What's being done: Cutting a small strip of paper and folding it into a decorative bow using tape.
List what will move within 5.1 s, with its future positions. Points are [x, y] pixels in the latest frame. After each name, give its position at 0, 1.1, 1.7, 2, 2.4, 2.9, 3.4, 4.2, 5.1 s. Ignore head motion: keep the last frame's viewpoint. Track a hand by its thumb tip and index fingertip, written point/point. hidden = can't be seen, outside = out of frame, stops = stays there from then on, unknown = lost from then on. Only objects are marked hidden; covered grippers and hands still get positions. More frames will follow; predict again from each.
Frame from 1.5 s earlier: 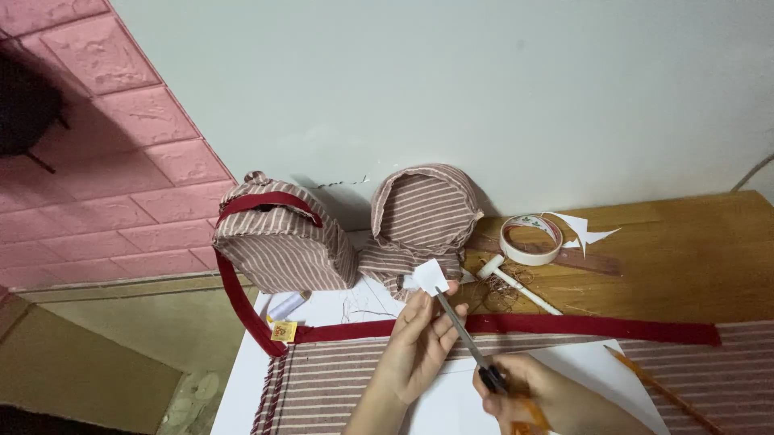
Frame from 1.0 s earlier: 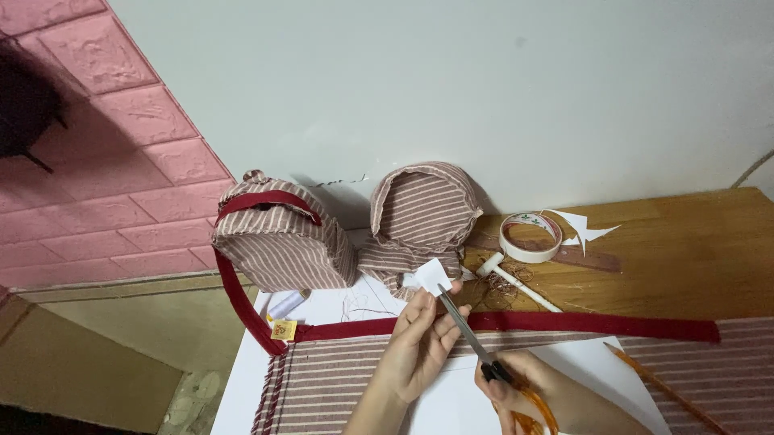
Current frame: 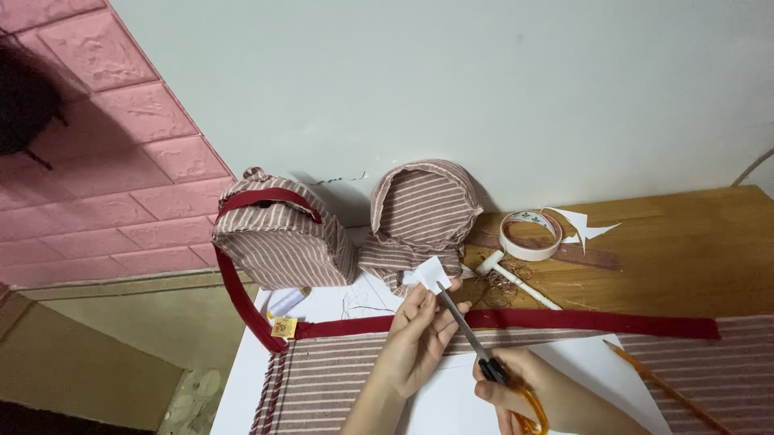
orange and black scissors: [484, 356] [482, 356] [482, 355] [483, 355] [482, 356] [526, 364] [527, 396] [526, 402] [526, 402]
white paper bow: [432, 274] [434, 275] [435, 276] [435, 276] [432, 276] [395, 261] [437, 273] [467, 298] [462, 304]
left hand: [435, 297]/[444, 276] [437, 298]/[430, 305] [437, 298]/[442, 291] [437, 298]/[448, 280] [435, 299]/[442, 284] [403, 282]/[404, 262] [433, 296]/[421, 270] [464, 317]/[460, 284] [463, 322]/[462, 293]
right hand: [471, 385]/[480, 392] [466, 380]/[475, 396] [466, 381]/[474, 397] [469, 383]/[477, 397] [479, 376]/[478, 392] [534, 422]/[535, 375] [579, 423]/[549, 380] [481, 318]/[480, 281] [476, 329]/[479, 293]

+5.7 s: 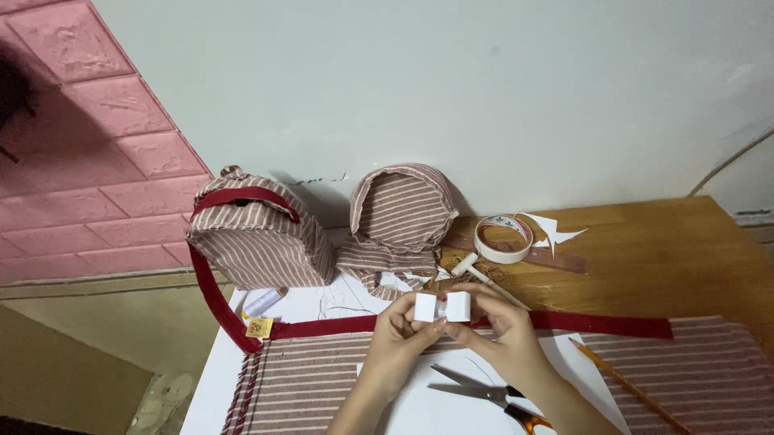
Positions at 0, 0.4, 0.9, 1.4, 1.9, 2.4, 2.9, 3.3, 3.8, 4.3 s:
white paper bow: [441, 307] [445, 303] [442, 295] [445, 292] [460, 288] [466, 311] [459, 288] [457, 290] [464, 286] [449, 297]
left hand: [447, 322]/[442, 303] [452, 325]/[434, 287] [432, 308]/[429, 278] [436, 311]/[436, 282] [420, 298]/[430, 280] [472, 375]/[447, 288] [439, 316]/[427, 277] [429, 306]/[427, 282] [452, 324]/[440, 286] [447, 321]/[445, 293]
right hand: [445, 329]/[443, 296] [450, 326]/[445, 293] [455, 318]/[453, 288] [457, 319]/[458, 285] [465, 309]/[462, 293] [479, 314]/[459, 304] [465, 310]/[467, 298] [464, 311]/[471, 296] [472, 300]/[470, 290] [463, 310]/[461, 268]

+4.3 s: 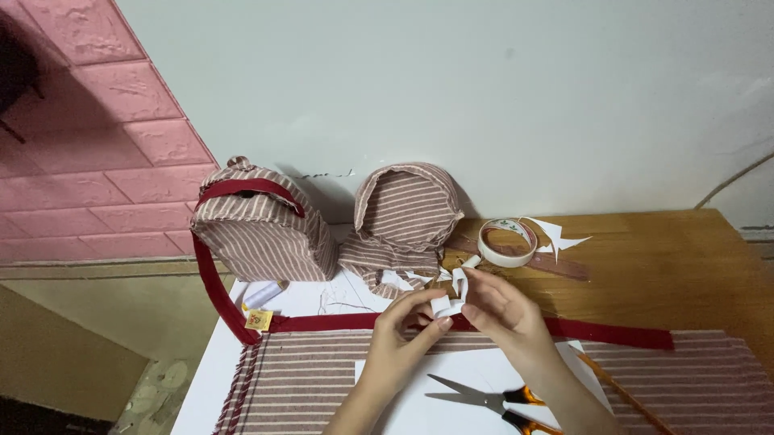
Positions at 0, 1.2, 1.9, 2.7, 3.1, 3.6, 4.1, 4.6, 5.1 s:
white paper bow: [451, 297] [438, 300] [448, 299] [490, 255] [489, 265] [477, 273] [470, 270] [468, 273] [470, 277]
left hand: [448, 321]/[447, 293] [435, 308]/[426, 280] [438, 312]/[428, 281] [441, 304]/[436, 282] [500, 302]/[475, 270] [481, 291]/[473, 275] [470, 288]/[458, 270] stops
right hand: [464, 311]/[464, 269] [455, 325]/[454, 290] [461, 318]/[456, 301] [506, 268]/[495, 263] [499, 281]/[481, 265] [485, 296]/[466, 284] [493, 288]/[485, 252] [490, 291]/[485, 260] [485, 298]/[483, 261]

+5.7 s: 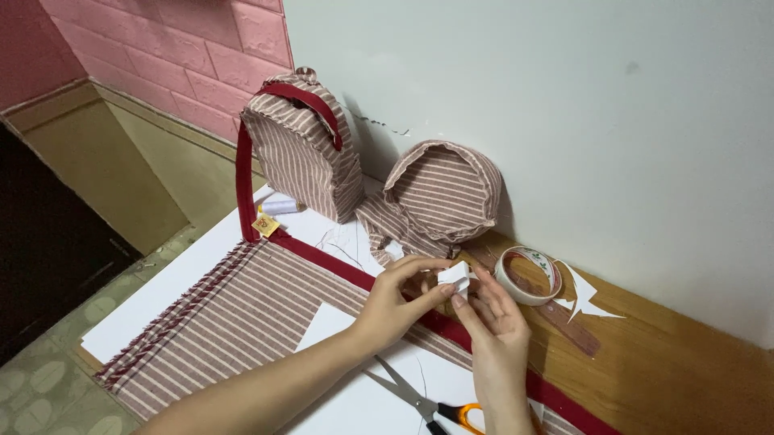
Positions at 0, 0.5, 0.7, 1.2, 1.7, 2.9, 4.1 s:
left hand: [449, 289]/[454, 263] [442, 278]/[449, 260] [439, 277]/[445, 259] [451, 300]/[457, 278] [445, 285]/[460, 280] [447, 280]/[457, 266] [443, 277]/[452, 263]
right hand: [456, 301]/[479, 268] [459, 301]/[489, 262] [460, 299]/[478, 269] [479, 292]/[478, 271] [491, 289]/[467, 277] [468, 291]/[476, 279] [445, 300]/[453, 282]

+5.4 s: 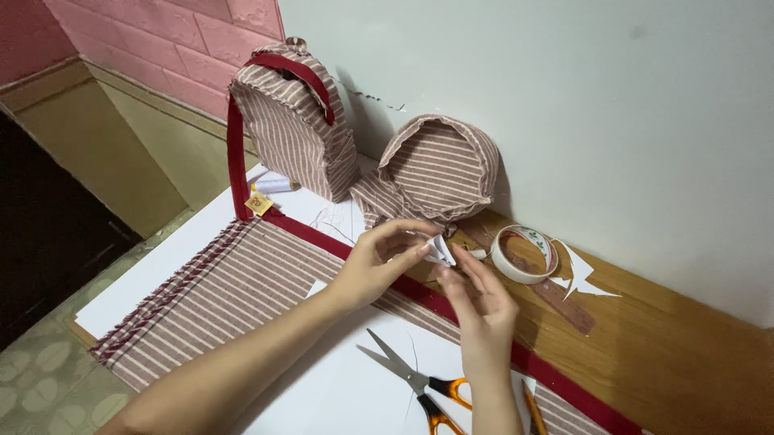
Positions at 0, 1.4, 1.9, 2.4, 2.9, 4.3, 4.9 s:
white paper bow: [439, 250] [441, 252] [437, 249] [441, 248] [465, 251] [450, 253] [447, 248]
left hand: [426, 249]/[436, 230] [436, 265]/[442, 230] [436, 257]/[438, 225] [435, 259]/[436, 225] [431, 251]/[438, 226] [446, 276]/[447, 266] [438, 263]/[450, 261]
right hand: [445, 277]/[455, 249] [440, 278]/[456, 256] [440, 272]/[454, 259] [438, 270]/[449, 259] [471, 269]/[461, 255] [454, 276]/[448, 262] [440, 276]/[457, 260]

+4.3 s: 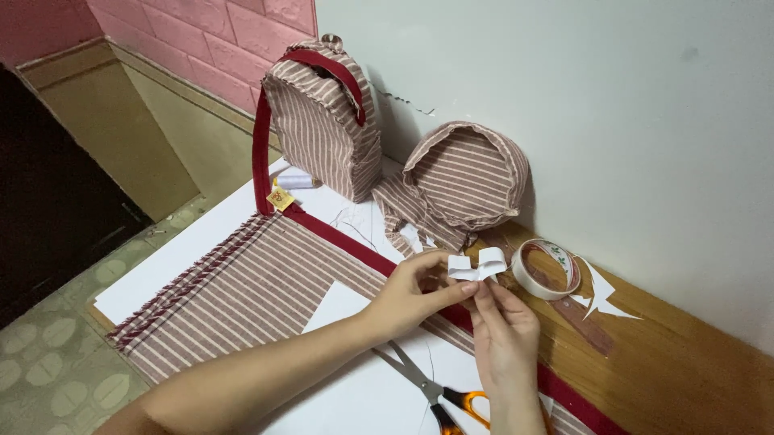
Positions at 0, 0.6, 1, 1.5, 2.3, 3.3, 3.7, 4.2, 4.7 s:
left hand: [474, 289]/[474, 278] [463, 274]/[475, 272] [462, 276]/[474, 241] [468, 278]/[473, 253] [466, 277]/[471, 234] [461, 276]/[460, 239] [466, 277]/[468, 230] [466, 282]/[473, 239] [470, 292]/[481, 249]
right hand: [478, 288]/[470, 273] [464, 287]/[481, 271] [467, 285]/[482, 267] [468, 283]/[479, 275] [487, 281]/[497, 261] [491, 284]/[503, 257] [497, 282]/[499, 267] [497, 280]/[496, 266] [479, 282]/[498, 263]

